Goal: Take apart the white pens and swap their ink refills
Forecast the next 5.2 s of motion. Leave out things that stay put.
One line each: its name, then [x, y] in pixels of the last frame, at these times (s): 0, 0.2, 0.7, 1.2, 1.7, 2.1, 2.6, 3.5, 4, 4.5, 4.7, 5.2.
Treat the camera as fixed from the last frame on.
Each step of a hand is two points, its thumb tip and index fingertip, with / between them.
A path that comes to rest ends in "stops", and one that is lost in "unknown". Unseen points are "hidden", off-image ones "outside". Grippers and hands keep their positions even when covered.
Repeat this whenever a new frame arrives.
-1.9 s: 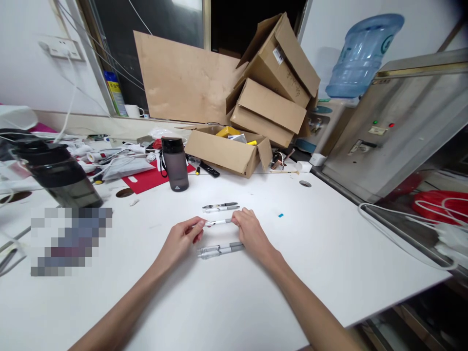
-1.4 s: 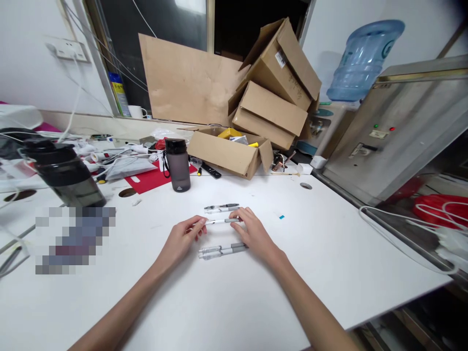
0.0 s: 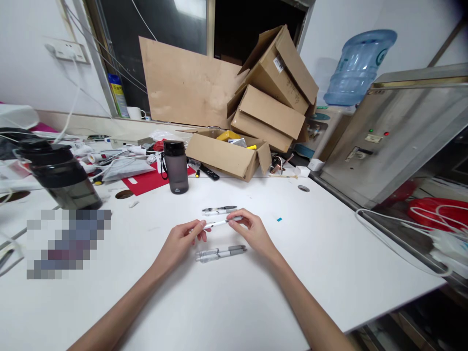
white pen with grey grip: [216, 224] [216, 224] [211, 219] stops
black ink refill: hidden hidden [231, 212] [231, 213] [241, 204] [240, 201] [240, 202] [239, 204] [243, 207] [239, 203] [239, 206] [239, 209]
left hand: [206, 221]/[204, 242] [205, 220]/[207, 238] [203, 222]/[208, 222] [204, 222]/[208, 220] stops
right hand: [231, 222]/[227, 220] [232, 221]/[232, 214] [243, 210]/[244, 205] [246, 207]/[241, 212] [252, 203]/[249, 212] [250, 205]/[249, 208] [249, 205]/[249, 206] [248, 207]/[247, 206] [257, 201]/[256, 220] [251, 204]/[250, 209] [248, 207]/[247, 207] [249, 207]/[248, 210]

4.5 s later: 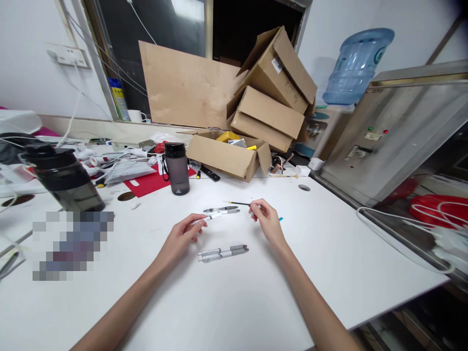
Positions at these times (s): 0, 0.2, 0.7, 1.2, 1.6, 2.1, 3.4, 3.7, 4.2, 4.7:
white pen with grey grip: [210, 217] [208, 216] [209, 217] [212, 222] [212, 219] [212, 219] [219, 225] [218, 228] [218, 226] [206, 240]
black ink refill: [240, 203] [240, 206] [240, 209] [230, 218] [230, 214] [229, 214] hidden hidden hidden hidden
left hand: [203, 221]/[208, 220] [202, 220]/[206, 218] [203, 220]/[207, 219] [209, 226]/[213, 223] [207, 223]/[210, 221] [206, 222]/[209, 220] [211, 228]/[216, 225] [211, 229]/[215, 228] [210, 227]/[214, 228] [206, 219]/[212, 227]
right hand: [252, 204]/[251, 209] [249, 207]/[248, 207] [249, 207]/[250, 210] [236, 216]/[236, 219] [248, 206]/[241, 212] [246, 210]/[244, 209] [237, 218]/[232, 220] [235, 219]/[230, 222] [235, 219]/[230, 221] [221, 231]/[217, 226]

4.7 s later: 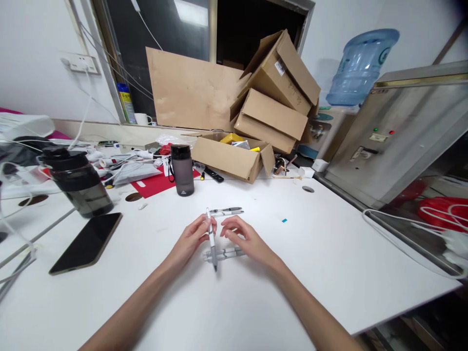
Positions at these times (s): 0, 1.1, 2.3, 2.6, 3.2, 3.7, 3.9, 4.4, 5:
white pen with grey grip: [212, 240] [255, 221] [261, 214] [237, 217] [225, 222] [226, 245] stops
left hand: [211, 219]/[217, 227] [210, 227]/[215, 235] [212, 228]/[217, 232] [216, 229]/[220, 221] [210, 222]/[209, 225] [212, 244]/[212, 247] [212, 246]/[212, 248] [206, 232]/[210, 238] [191, 224]/[198, 223]
right hand: [227, 231]/[222, 227] [270, 201]/[272, 210] [274, 200]/[272, 202] [241, 218]/[237, 216] [244, 222]/[241, 222] [245, 242]/[242, 244] [245, 243]/[241, 245] [245, 231]/[245, 239] [243, 229]/[241, 234]

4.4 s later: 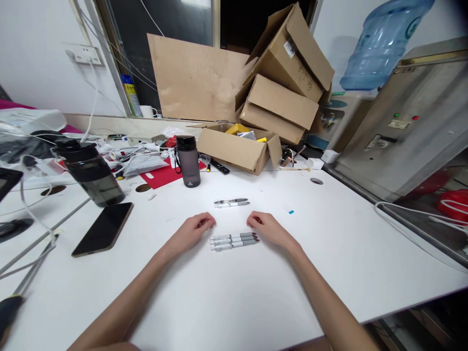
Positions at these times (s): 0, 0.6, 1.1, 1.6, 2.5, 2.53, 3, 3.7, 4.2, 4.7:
white pen with grey grip: [233, 205] [233, 205] [233, 205] [233, 205] [233, 205] [233, 205] [233, 205] [233, 208] [223, 213] [228, 218]
left hand: [213, 221]/[216, 227] [197, 214]/[205, 212] [160, 205]/[157, 196] [176, 205]/[176, 197] [213, 210]/[213, 205] [214, 210]/[213, 205] [212, 212]/[214, 207] [215, 211]/[216, 206] [215, 216]/[218, 210] [221, 219]/[225, 223]
right hand: [251, 221]/[251, 228] [249, 219]/[247, 224] [249, 218]/[248, 224] [250, 213]/[247, 220] [251, 211]/[248, 204] [251, 211]/[248, 204] [251, 212]/[247, 205] [250, 207]/[248, 201] [244, 212]/[240, 221] [243, 215]/[242, 224]

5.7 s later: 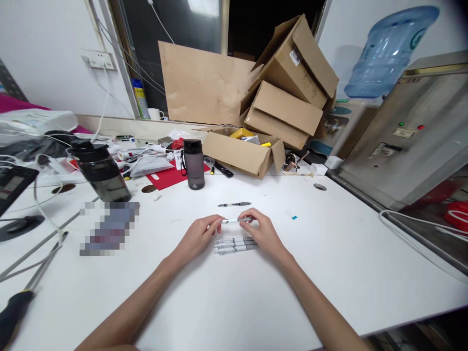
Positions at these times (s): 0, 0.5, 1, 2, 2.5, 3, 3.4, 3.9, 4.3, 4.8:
white pen with grey grip: [230, 221] [230, 222] [231, 222] [223, 217] [222, 218] [224, 219] [223, 219] [216, 214] [220, 217] [220, 216]
black ink refill: hidden hidden hidden [239, 214] [241, 214] [241, 217] [242, 217] [250, 203] [254, 199] [254, 199]
left hand: [222, 218]/[221, 234] [222, 219]/[222, 235] [223, 219]/[222, 236] [220, 218]/[225, 216] [220, 218]/[225, 216] [223, 221]/[228, 219] [223, 222]/[228, 220] [217, 216]/[218, 214] [220, 220]/[223, 219] [219, 218]/[222, 218]
right hand: [242, 221]/[239, 221] [243, 219]/[239, 221] [241, 223]/[239, 217] [256, 208]/[254, 207] [256, 210]/[253, 213] [248, 212]/[248, 222] [249, 213]/[248, 224] [263, 203]/[261, 211] [267, 202]/[264, 202] [266, 203]/[264, 202]

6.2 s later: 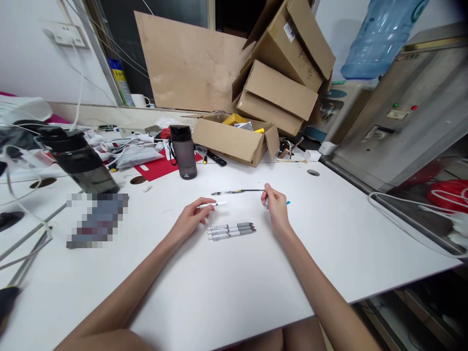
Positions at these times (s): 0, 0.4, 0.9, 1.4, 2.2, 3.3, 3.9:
right hand: [266, 183]/[262, 200] [266, 183]/[262, 199] [255, 188]/[253, 194] [254, 192]/[254, 191] [257, 191]/[255, 196] [259, 188]/[257, 204] [257, 189]/[256, 205]

